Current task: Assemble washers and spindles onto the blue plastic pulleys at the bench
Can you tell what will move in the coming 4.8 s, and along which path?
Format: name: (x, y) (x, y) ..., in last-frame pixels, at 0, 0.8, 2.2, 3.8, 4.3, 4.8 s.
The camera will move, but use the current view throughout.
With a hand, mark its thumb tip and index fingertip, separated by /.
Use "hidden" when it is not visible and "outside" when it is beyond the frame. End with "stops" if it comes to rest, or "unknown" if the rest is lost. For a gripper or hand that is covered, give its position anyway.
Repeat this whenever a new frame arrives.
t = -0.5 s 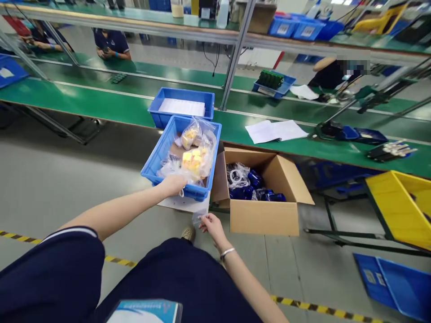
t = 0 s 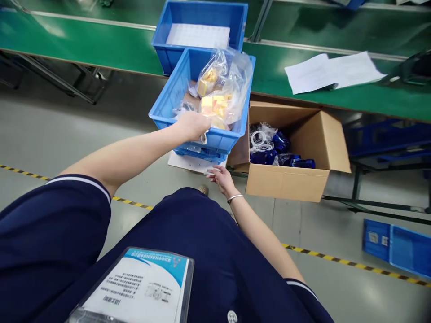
white work gloves: (203, 137) (201, 151) (381, 223) outside outside outside
left hand: (199, 135)/(202, 131) (200, 142)/(199, 142) outside/(405, 230) outside outside outside
right hand: (213, 169)/(214, 167) (220, 179)/(221, 177) (429, 265)/(406, 249) outside outside outside

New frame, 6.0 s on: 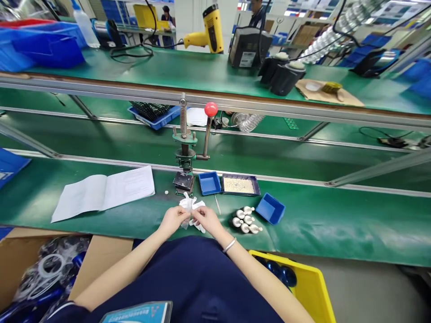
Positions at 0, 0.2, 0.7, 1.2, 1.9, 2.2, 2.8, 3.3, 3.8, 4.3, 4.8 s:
clear plastic parts bag: (188, 218) (191, 221) (191, 215) (188, 220) (187, 218) (188, 219) (188, 218) (189, 214) (198, 215) (202, 213) (202, 222)
handful of metal washers: hidden hidden hidden hidden hidden hidden hidden (194, 217) (207, 220) (212, 220) (210, 226)
left hand: (191, 214)/(188, 219) (194, 216)/(189, 220) (195, 215)/(189, 219) (189, 219)/(188, 220) (187, 219)/(188, 222) (186, 218)/(187, 219) (185, 217)/(190, 207) (190, 213)/(195, 210) (196, 213)/(200, 208) (196, 212)/(195, 208) (205, 225)/(206, 214)
right hand: (192, 211)/(193, 216) (188, 211)/(193, 215) (193, 210)/(192, 214) (189, 217)/(190, 220) (189, 218)/(187, 222) (190, 218)/(189, 220) (192, 219)/(192, 219) (201, 209)/(201, 209) (210, 208)/(207, 210) (217, 210)/(213, 211) (217, 214)/(208, 216)

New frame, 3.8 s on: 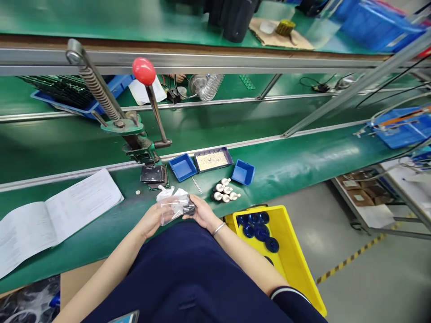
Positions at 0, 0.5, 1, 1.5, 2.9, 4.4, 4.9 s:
clear plastic parts bag: (176, 208) (181, 205) (182, 213) (187, 210) (198, 209) hidden (290, 272)
bunch of black and cream spindles: (225, 191) (225, 191) (225, 191) (225, 191) (246, 219) hidden (252, 249)
handful of metal washers: (188, 208) (193, 206) (193, 213) hidden hidden hidden (299, 280)
left hand: (174, 208)/(178, 199) (173, 207)/(172, 202) (187, 215)/(186, 203) (187, 212)/(185, 202) (196, 213)/(195, 204) unknown
right hand: (188, 196)/(185, 198) (196, 194)/(192, 196) (196, 198)/(189, 202) (220, 203)/(236, 197) (259, 226)/(262, 224) unknown

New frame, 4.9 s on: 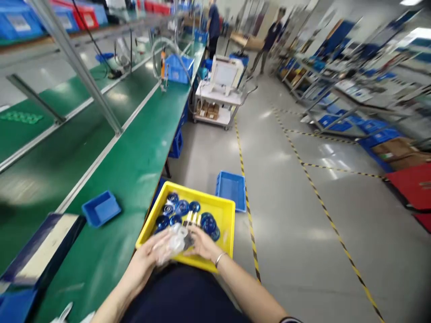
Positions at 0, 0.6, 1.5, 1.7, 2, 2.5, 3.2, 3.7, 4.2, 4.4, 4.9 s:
clear plastic parts bag: (174, 243) (210, 250) (206, 238) (209, 239) (209, 241) (206, 237) (206, 239) (203, 237) (178, 235) (175, 228) (181, 217)
handful of metal washers: (183, 238) (195, 240) (210, 243) (208, 244) (199, 245) (197, 237) (195, 235) (170, 255) (147, 262) (135, 259) (106, 262)
left hand: (166, 248)/(170, 234) (208, 258)/(211, 244) (196, 234)/(204, 235) (195, 233)/(204, 232) (193, 231)/(202, 231) (190, 228)/(197, 226) (189, 226)/(195, 224) (167, 244)/(172, 240) (144, 249)/(150, 246) (133, 247)/(140, 244) (97, 258)/(104, 250)
right hand: (193, 228)/(186, 231) (213, 242)/(210, 246) (214, 237)/(215, 239) (212, 235)/(214, 237) (210, 237)/(211, 239) (205, 233)/(207, 237) (206, 230)/(208, 236) (210, 224)/(212, 227) (177, 229)/(181, 232) (178, 214)/(181, 209) (179, 212)/(180, 204)

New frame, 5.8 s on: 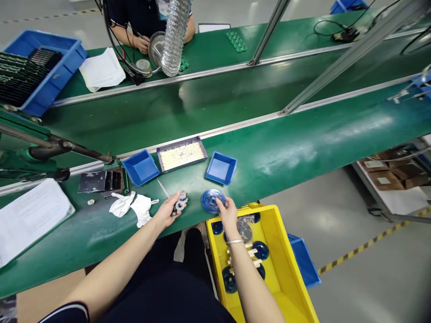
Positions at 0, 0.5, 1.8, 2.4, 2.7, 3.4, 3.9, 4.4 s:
blue plastic pulley: (213, 201) (200, 187) stops
handful of metal washers: (181, 203) (182, 210) (176, 210) (178, 207) (179, 208) (180, 209) (182, 204) (172, 188)
flat metal washer: hidden (187, 200) (185, 189) stops
small metal ring nut: hidden hidden (182, 200) (187, 197) (186, 198) (186, 200) (195, 201) (204, 194)
left hand: (181, 191)/(185, 194) (186, 193)/(189, 200) (180, 193)/(183, 201) (183, 197)/(185, 203) (187, 201)/(184, 204) (186, 201)/(186, 204) (187, 195)/(188, 201) (184, 186)/(185, 180)
right hand: (219, 198)/(222, 198) (189, 203)/(186, 194) (182, 200)/(183, 199) (190, 195)/(189, 197) (189, 196)/(188, 197) (188, 199)/(187, 197) (191, 201)/(191, 197) (206, 194)/(206, 190)

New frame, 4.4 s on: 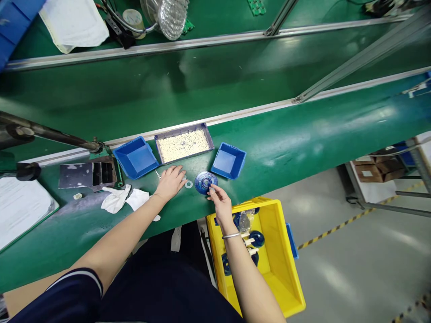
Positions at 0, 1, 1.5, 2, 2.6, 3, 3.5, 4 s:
blue plastic pulley: (206, 183) (212, 186) (215, 208) (195, 252) (162, 292) (145, 321) outside outside
small metal ring nut: (209, 190) (217, 193) (219, 209) (206, 247) (178, 270) (170, 285) hidden hidden
left hand: (187, 181)/(187, 173) (211, 189)/(206, 173) (216, 198)/(213, 197) (196, 235)/(205, 219) (169, 267)/(189, 244) (148, 285)/(176, 239) outside/(159, 312) outside/(158, 290)
right hand: (211, 190)/(211, 185) (216, 197)/(218, 190) (218, 215)/(218, 205) (207, 255)/(205, 239) (185, 277)/(176, 271) (184, 284)/(211, 250) outside/(181, 293) (155, 316)/(182, 277)

